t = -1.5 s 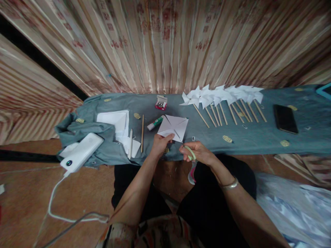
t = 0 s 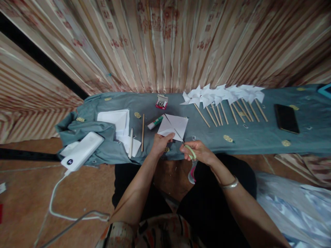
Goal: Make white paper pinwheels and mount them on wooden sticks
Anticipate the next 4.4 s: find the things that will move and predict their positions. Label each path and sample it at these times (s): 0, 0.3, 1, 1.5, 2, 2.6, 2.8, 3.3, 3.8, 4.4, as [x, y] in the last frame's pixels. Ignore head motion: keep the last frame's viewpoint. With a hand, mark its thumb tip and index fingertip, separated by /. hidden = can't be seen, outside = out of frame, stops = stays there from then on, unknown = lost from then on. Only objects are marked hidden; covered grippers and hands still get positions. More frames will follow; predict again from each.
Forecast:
scissors with light green handles: [185, 145] [185, 146] [201, 136] [194, 129] stops
green and white glue stick: [156, 123] [156, 123] [156, 123] [156, 123] [156, 120] [177, 144] [182, 140] [189, 131] [184, 121] [183, 124]
white glue stick cap: [151, 126] [151, 126] [151, 126] [151, 126] [150, 125] [166, 149] [165, 146] [154, 125] stops
left hand: [176, 133]/[172, 137] [175, 133]/[172, 135] [179, 132]/[174, 133] [162, 137]/[161, 135] [153, 126]/[155, 122] [174, 152]/[173, 143] [171, 148]/[170, 140] [155, 126]/[157, 120] [173, 140]/[176, 134] [173, 140]/[176, 133]
right hand: [179, 151]/[181, 152] [178, 153]/[180, 153] [202, 142]/[206, 139] [195, 134]/[199, 133] [185, 144]/[185, 138] [175, 146]/[174, 141] [180, 139]/[180, 141] [186, 130]/[186, 132] [179, 121]/[182, 122] [179, 126]/[184, 123]

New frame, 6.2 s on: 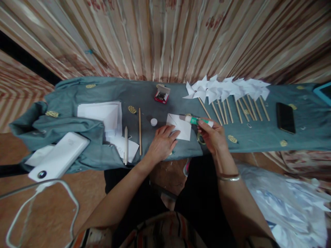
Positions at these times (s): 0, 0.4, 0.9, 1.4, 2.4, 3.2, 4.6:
green and white glue stick: [199, 122] [192, 125] [187, 128] [191, 122] [185, 120] stops
right hand: [198, 121]/[200, 120] [187, 127]/[192, 122] [183, 131]/[184, 124] [185, 125]/[188, 124] [178, 124]/[183, 124] stops

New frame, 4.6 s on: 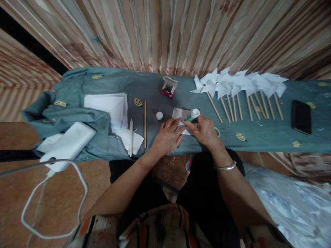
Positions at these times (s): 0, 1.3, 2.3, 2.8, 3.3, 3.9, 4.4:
white paper pinwheel sheet: [182, 121] [187, 122] [201, 127] [201, 127] [201, 127] [201, 127] [197, 125]
green and white glue stick: [192, 116] [215, 107] [203, 120] [199, 123] [190, 129] [161, 109] [165, 113]
white glue stick cap: [159, 116] [159, 116] [176, 121] [177, 122] [175, 130] [153, 114] [157, 119]
left hand: [181, 136]/[187, 127] [182, 136]/[185, 124] [179, 124]/[172, 116] [181, 126]/[176, 117] [179, 133]/[177, 126] [156, 115]/[156, 111] [187, 137]/[188, 133]
right hand: [185, 121]/[189, 119] [213, 103]/[209, 108] [200, 122]/[198, 116] [197, 124]/[196, 119] [188, 128]/[187, 125] [201, 123]/[198, 118] [206, 128]/[203, 125]

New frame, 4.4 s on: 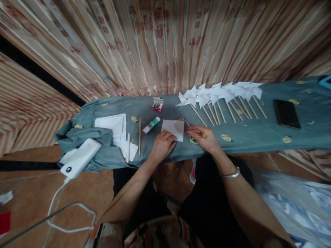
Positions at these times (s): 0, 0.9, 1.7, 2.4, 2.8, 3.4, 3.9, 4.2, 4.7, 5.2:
white paper pinwheel sheet: [173, 130] [175, 139] [173, 139] [175, 139] [175, 139] [175, 138] [169, 140] [169, 141] stops
left hand: [176, 143]/[177, 140] [178, 152]/[180, 150] [176, 151]/[179, 150] [176, 151]/[180, 150] [177, 150]/[180, 150] [176, 151]/[179, 150] [166, 145]/[168, 145] [174, 154]/[175, 150] [172, 155]/[174, 152] [171, 155]/[174, 150]
right hand: [187, 133]/[187, 131] [181, 149]/[180, 149] [179, 147]/[179, 147] [180, 146]/[178, 147] [182, 145]/[177, 144] [181, 147]/[174, 145] [184, 143]/[179, 136] [185, 145]/[178, 141] [181, 152]/[177, 147] [175, 148]/[175, 149]

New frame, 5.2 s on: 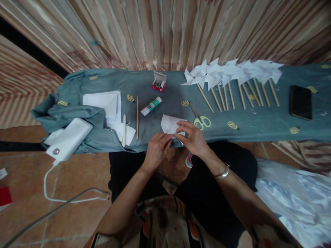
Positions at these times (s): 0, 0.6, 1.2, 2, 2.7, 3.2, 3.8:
left hand: [172, 140]/[175, 136] [172, 140]/[174, 138] [171, 140]/[174, 138] [172, 141]/[174, 138] [168, 133]/[170, 131] [172, 141]/[174, 139] [171, 143]/[173, 141]
right hand: [176, 134]/[176, 134] [175, 134]/[175, 134] [174, 133]/[172, 133] [177, 136]/[169, 133] [187, 130]/[182, 127] [187, 139]/[179, 134] [178, 136]/[177, 135]

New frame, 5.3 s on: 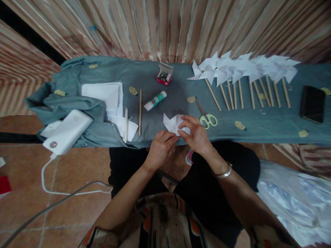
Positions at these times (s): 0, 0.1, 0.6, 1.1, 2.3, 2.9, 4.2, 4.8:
right hand: [180, 129]/[179, 130] [179, 129]/[177, 129] [179, 135]/[173, 131] [189, 127]/[184, 117] [188, 130]/[189, 128] [191, 137]/[187, 135] [179, 130]/[181, 126] [181, 133]/[181, 133]

